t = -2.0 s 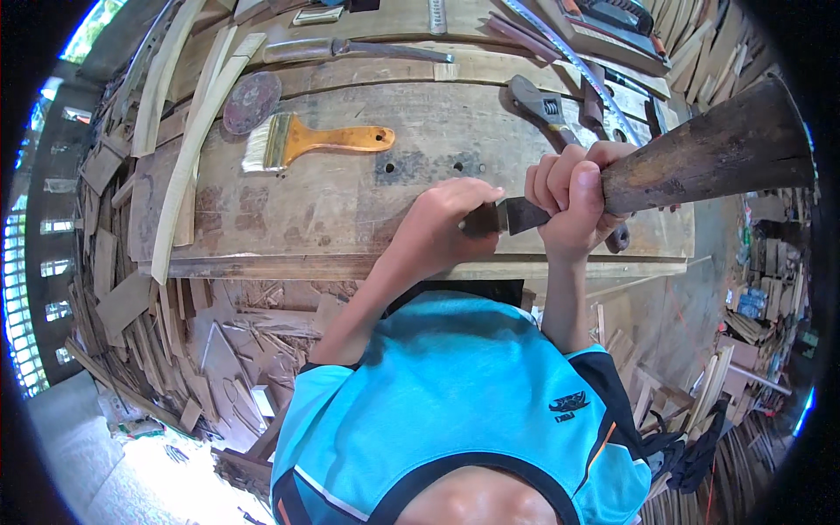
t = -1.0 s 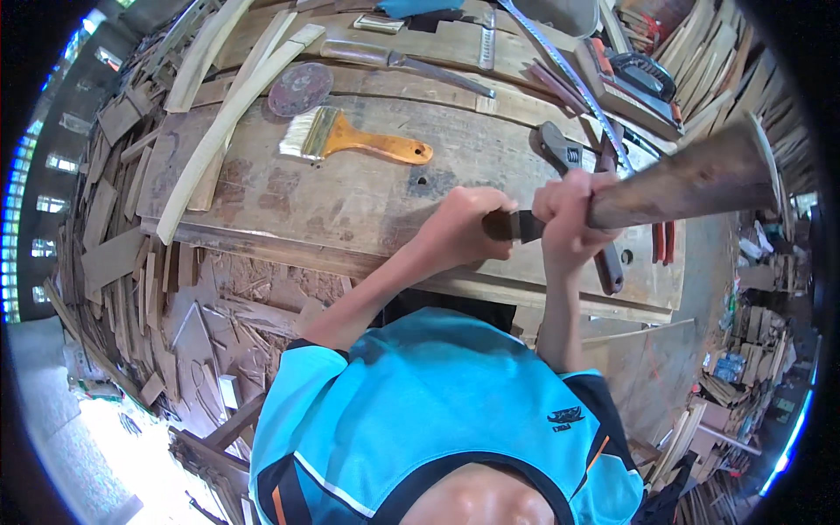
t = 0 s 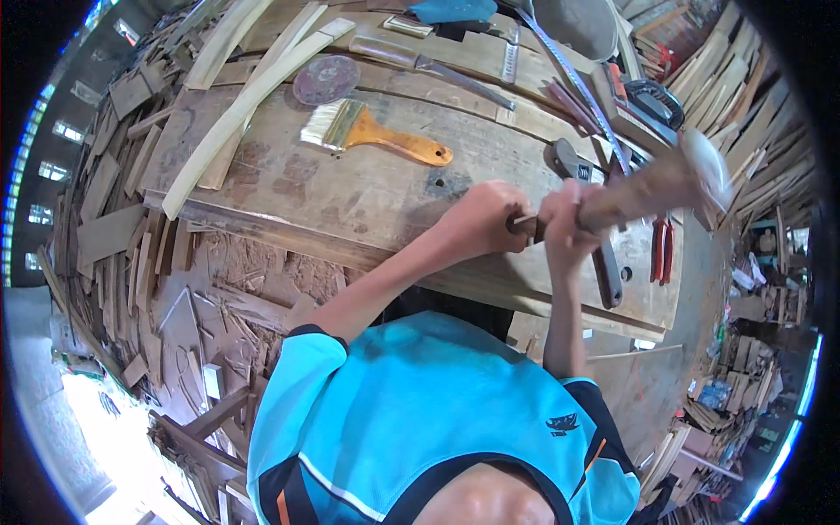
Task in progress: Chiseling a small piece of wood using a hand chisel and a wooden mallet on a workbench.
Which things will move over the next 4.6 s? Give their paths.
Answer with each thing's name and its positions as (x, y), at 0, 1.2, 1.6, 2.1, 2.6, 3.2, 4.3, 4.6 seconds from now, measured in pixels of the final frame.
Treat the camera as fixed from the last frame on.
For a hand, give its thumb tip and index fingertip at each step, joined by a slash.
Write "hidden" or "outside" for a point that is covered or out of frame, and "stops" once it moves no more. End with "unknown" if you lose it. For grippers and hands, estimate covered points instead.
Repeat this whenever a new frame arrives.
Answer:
large wooden-handled chisel: (606, 207) (574, 177) (632, 195) (659, 213) (633, 180) (626, 176) (625, 184) (618, 180)
small wooden block: (518, 224) (471, 206) (487, 203) (490, 220) stops
left hand: (516, 242)/(528, 214) (458, 222)/(468, 173) (472, 213)/(484, 171) (508, 234)/(506, 200) (503, 241)/(512, 203) stops
right hand: (576, 178)/(584, 202) (563, 199)/(588, 189) (616, 201)/(617, 184) (668, 238)/(631, 189) (621, 197)/(596, 162) (609, 192)/(591, 163) (606, 196)/(585, 171) (596, 194)/(576, 178)

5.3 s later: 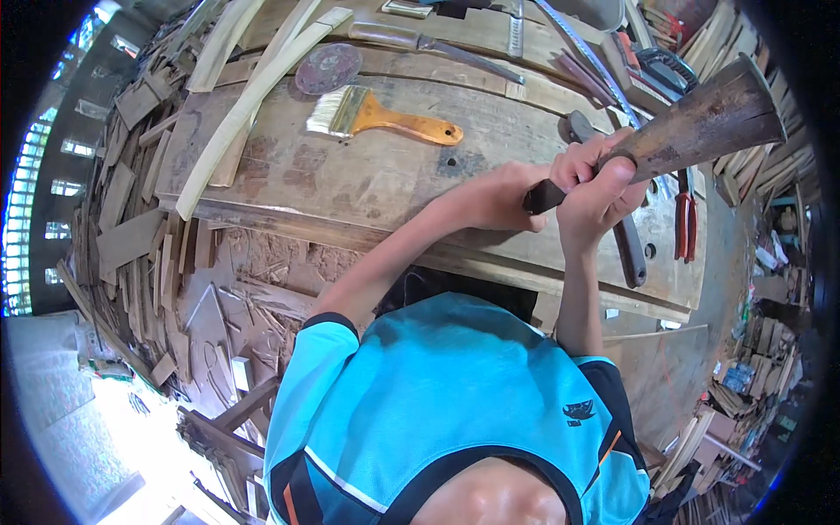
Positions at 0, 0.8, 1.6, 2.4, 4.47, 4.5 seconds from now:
large wooden-handled chisel: (640, 154) (639, 155) (608, 154) (679, 174) (646, 173) (645, 172)
left hand: (539, 221)/(559, 192) (541, 223)/(561, 185) (564, 213)/(558, 202) (525, 222)/(539, 190) (523, 226)/(530, 189) (523, 226)/(532, 188)
right hand: (624, 166)/(602, 146) (629, 167)/(601, 149) (572, 163)/(575, 156) (668, 196)/(636, 165) (616, 183)/(601, 178) (616, 181)/(601, 180)

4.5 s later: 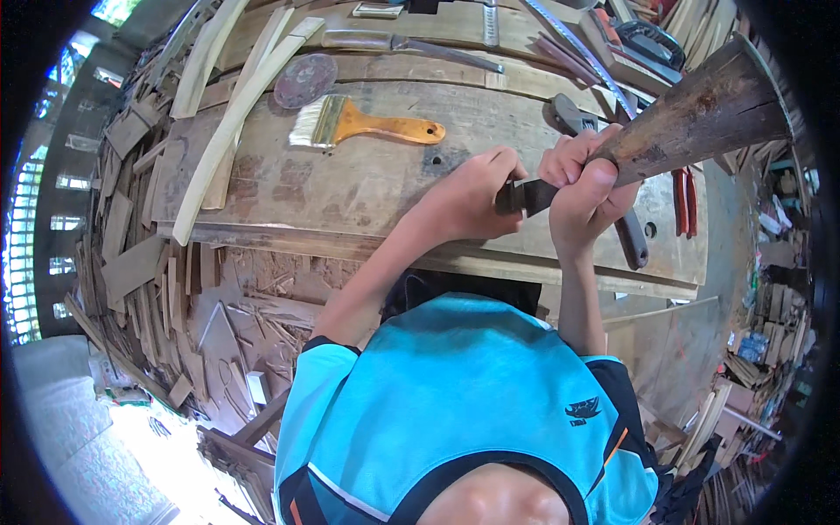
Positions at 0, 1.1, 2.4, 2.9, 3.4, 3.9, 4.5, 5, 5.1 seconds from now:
large wooden-handled chisel: (633, 151) (586, 153) (503, 144) (692, 179) (721, 235) (710, 222) (682, 187) (684, 201) (677, 198)
small wooden block: (509, 198) hidden hidden (520, 196) (526, 184) (496, 204) stops
adjustable wrench: (619, 210) (609, 186) (632, 157) (664, 235) (662, 283) (690, 257) (671, 208) (670, 218) (663, 215)
left hand: (516, 217)/(520, 178) (546, 216)/(532, 209) (537, 205)/(545, 196) (517, 214)/(501, 184) (522, 207)/(533, 170) (511, 223)/(511, 178) (505, 224)/(511, 185) (508, 210)/(514, 190) (509, 210)/(515, 188)
right hand: (601, 164)/(588, 163) (615, 161)/(623, 148) (568, 228)/(600, 129) (651, 172)/(671, 160) (700, 221)/(696, 216) (679, 218)/(680, 210) (643, 190)/(642, 181) (647, 201)/(645, 197) (639, 196)/(657, 172)

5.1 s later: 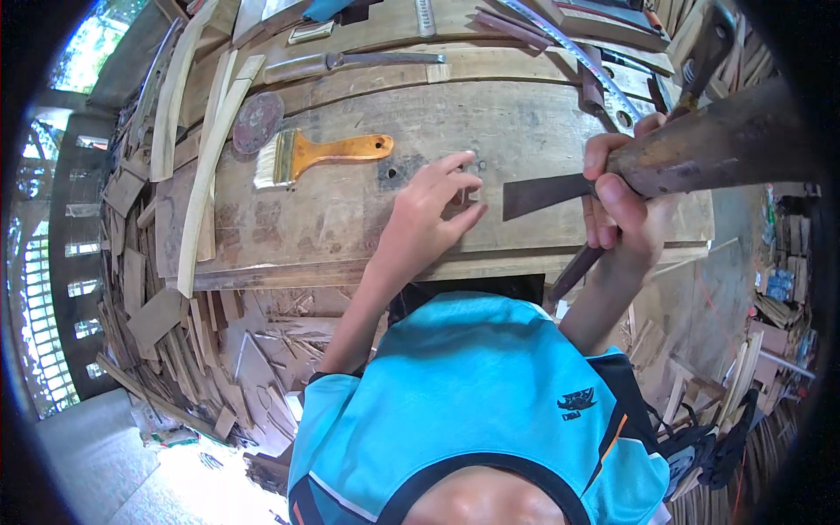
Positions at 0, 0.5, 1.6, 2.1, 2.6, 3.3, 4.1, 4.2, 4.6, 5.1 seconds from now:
large wooden-handled chisel: (646, 164) (600, 137) (575, 130) (550, 125) (547, 125) (525, 124) (525, 127) (527, 125) (538, 118) (557, 118)
adjustable wrench: (637, 184) (600, 155) (579, 147) (563, 140) (552, 109) hidden hidden hidden hidden hidden
left hand: (476, 206)/(477, 183) (475, 209)/(476, 168) (475, 209)/(481, 173) (506, 216)/(506, 163) (523, 199)/(522, 191) (507, 186)/(479, 191) (507, 189)/(481, 191) (507, 188)/(482, 189) (511, 185)/(482, 186) (515, 186)/(485, 188)
right hand: (595, 172)/(617, 136) (545, 159)/(553, 138) (514, 173)/(526, 136) (495, 175)/(510, 97) (488, 184)/(501, 101) unknown

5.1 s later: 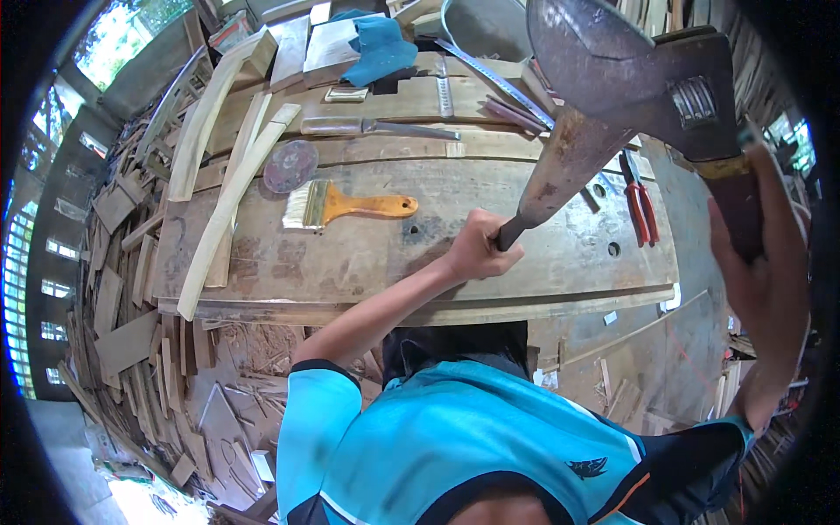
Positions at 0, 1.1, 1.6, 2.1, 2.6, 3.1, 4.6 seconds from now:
large wooden-handled chisel: (549, 190) (536, 190) (533, 186) (535, 188) (527, 187) (533, 186) (537, 190)
adjustable wrench: (719, 157) (710, 150) (722, 143) (739, 139) (803, 190) hidden (721, 162)
right hand: (724, 191)/(749, 135) (731, 199)/(752, 144) (727, 168)/(743, 132) (732, 191)/(757, 148) (729, 187)/(756, 135) (725, 208)/(755, 146) (724, 210)/(755, 154)

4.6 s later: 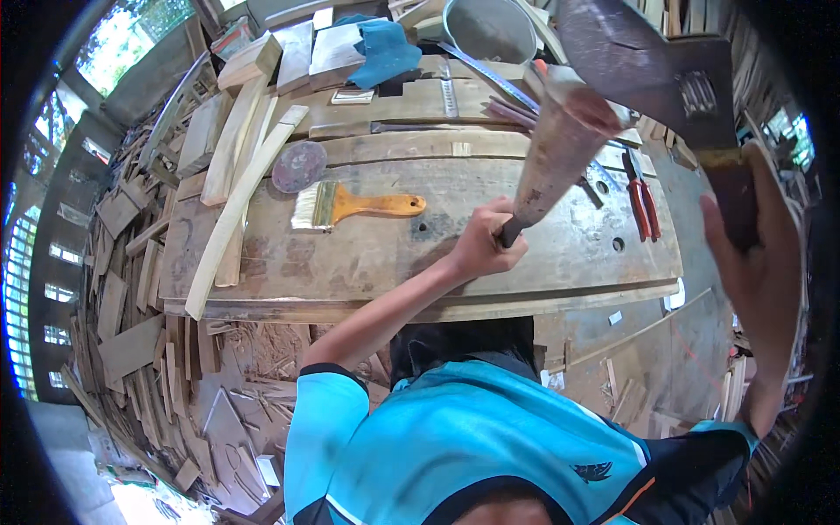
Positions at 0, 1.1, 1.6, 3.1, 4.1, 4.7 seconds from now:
large wooden-handled chisel: (542, 186) (561, 199) (553, 175) (569, 161) (588, 181) (632, 213)
small wooden block: hidden hidden hidden (465, 226) (495, 234) (469, 231)
adjustable wrench: (718, 151) (751, 144) (622, 183) (548, 192) stops
left hand: (518, 233)/(499, 241) (520, 245)/(502, 242) (521, 241)/(501, 239) (484, 243)/(476, 207) (500, 255)/(489, 219) (468, 252)/(460, 213)
right hand: (723, 196)/(750, 141) (724, 206)/(749, 156) (608, 196)/(611, 167) (534, 155)/(544, 135) (548, 168)/(566, 158) (645, 181)/(663, 173)

